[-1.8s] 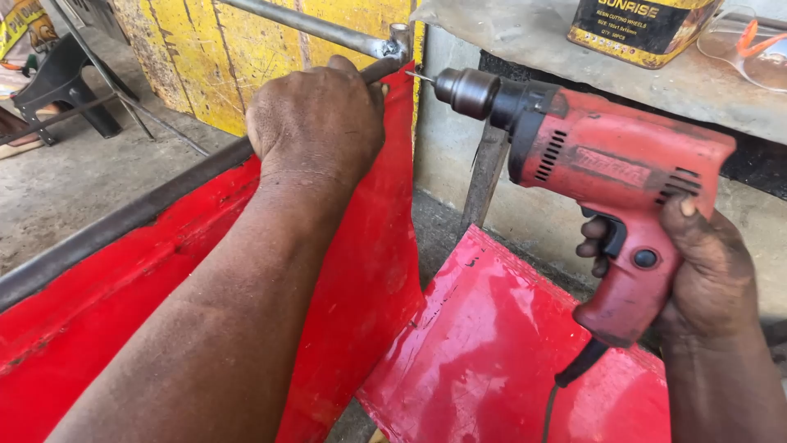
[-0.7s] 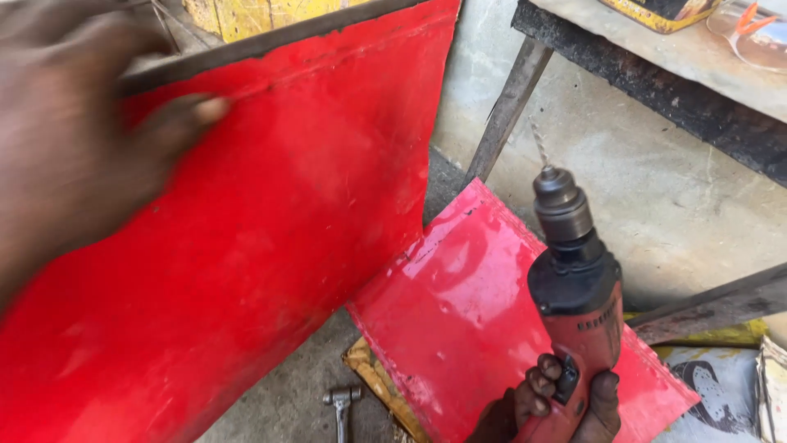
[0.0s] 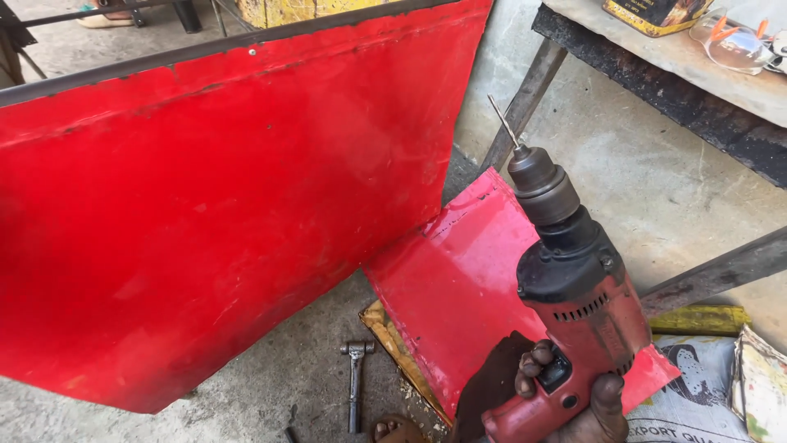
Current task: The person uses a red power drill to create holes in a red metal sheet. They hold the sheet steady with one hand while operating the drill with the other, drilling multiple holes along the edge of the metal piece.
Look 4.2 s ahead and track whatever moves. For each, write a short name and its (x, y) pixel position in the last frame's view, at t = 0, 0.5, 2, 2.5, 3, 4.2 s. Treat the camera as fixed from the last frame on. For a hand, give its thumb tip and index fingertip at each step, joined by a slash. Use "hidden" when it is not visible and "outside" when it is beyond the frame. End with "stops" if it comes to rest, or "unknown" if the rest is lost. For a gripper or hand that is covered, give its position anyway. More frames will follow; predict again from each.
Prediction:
red Makita power drill: (588, 322) (569, 317) (524, 243) (530, 240) (529, 238) (541, 230)
right hand: (612, 381)/(554, 340) (582, 375)/(541, 321) (552, 313)/(538, 261) (559, 312)/(548, 260) (557, 309)/(546, 255) (571, 295)/(551, 250)

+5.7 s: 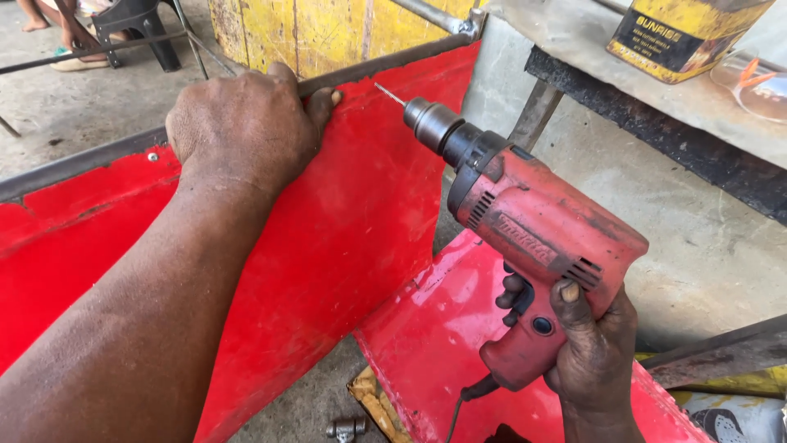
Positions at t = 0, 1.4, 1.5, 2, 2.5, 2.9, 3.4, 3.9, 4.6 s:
red Makita power drill: (537, 228) (544, 223) (544, 222) (548, 220) (556, 212) (558, 210) (564, 205) (572, 198) (570, 199)
right hand: (565, 284)/(553, 248) (557, 278)/(554, 254) (557, 279)/(552, 246) (560, 273)/(555, 250) (569, 267)/(559, 239) (570, 266)/(557, 242) (575, 265)/(563, 235) (590, 254)/(595, 233) (586, 255)/(582, 220)

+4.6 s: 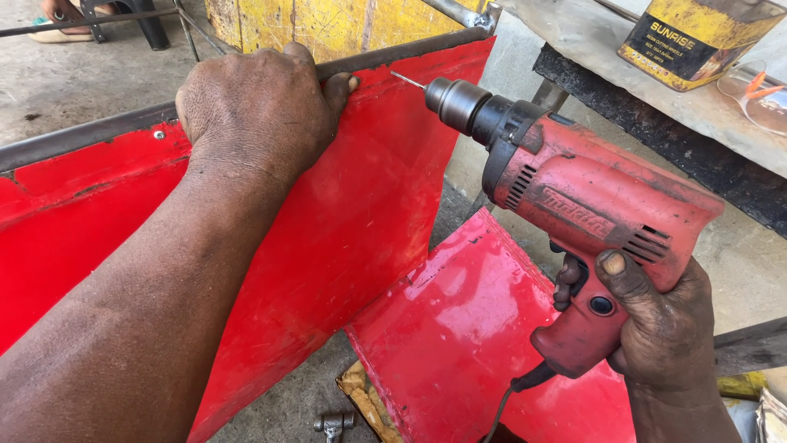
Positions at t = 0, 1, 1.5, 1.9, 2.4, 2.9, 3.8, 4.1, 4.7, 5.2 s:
right hand: (607, 258)/(600, 223) (604, 259)/(598, 224) (603, 262)/(586, 228) (604, 262)/(599, 228) (603, 264)/(595, 234) (598, 264)/(587, 236) stops

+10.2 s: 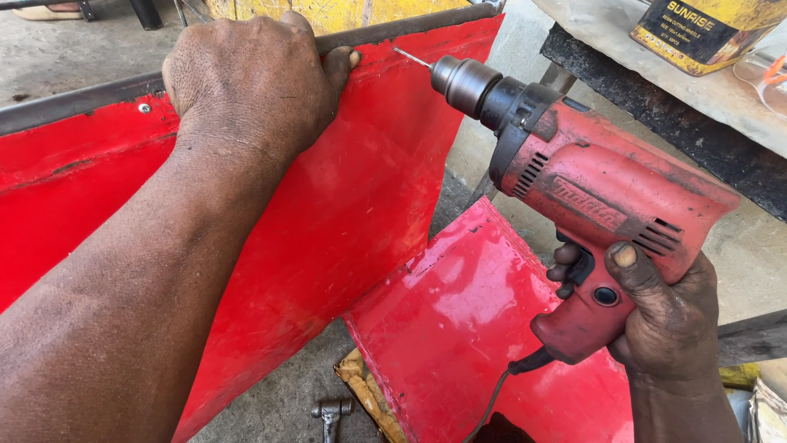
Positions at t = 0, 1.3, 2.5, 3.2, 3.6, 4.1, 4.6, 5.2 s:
right hand: (615, 251)/(599, 218) (616, 248)/(611, 209) (622, 248)/(616, 226) (620, 245)/(613, 209) (619, 246)/(613, 213) (620, 245)/(606, 209) stops

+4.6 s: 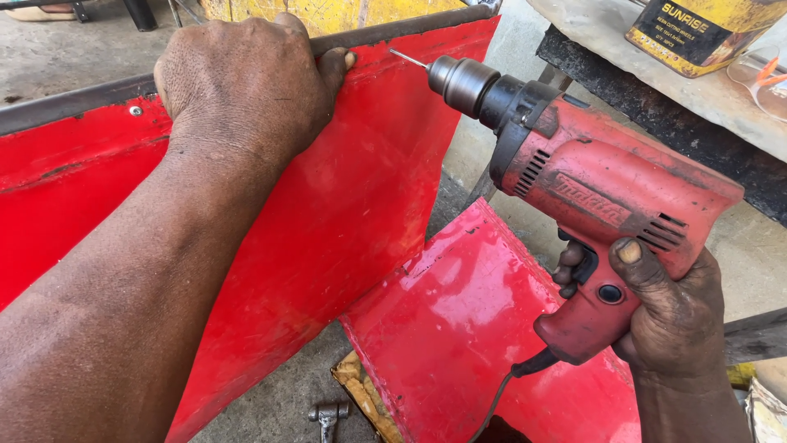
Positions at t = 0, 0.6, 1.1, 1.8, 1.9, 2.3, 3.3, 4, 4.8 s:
right hand: (622, 247)/(605, 213) (622, 250)/(608, 209) (622, 248)/(605, 214) (622, 251)/(608, 210) (620, 253)/(609, 214) (619, 254)/(611, 216) (623, 250)/(621, 222) (623, 253)/(616, 216) (622, 252)/(608, 217)

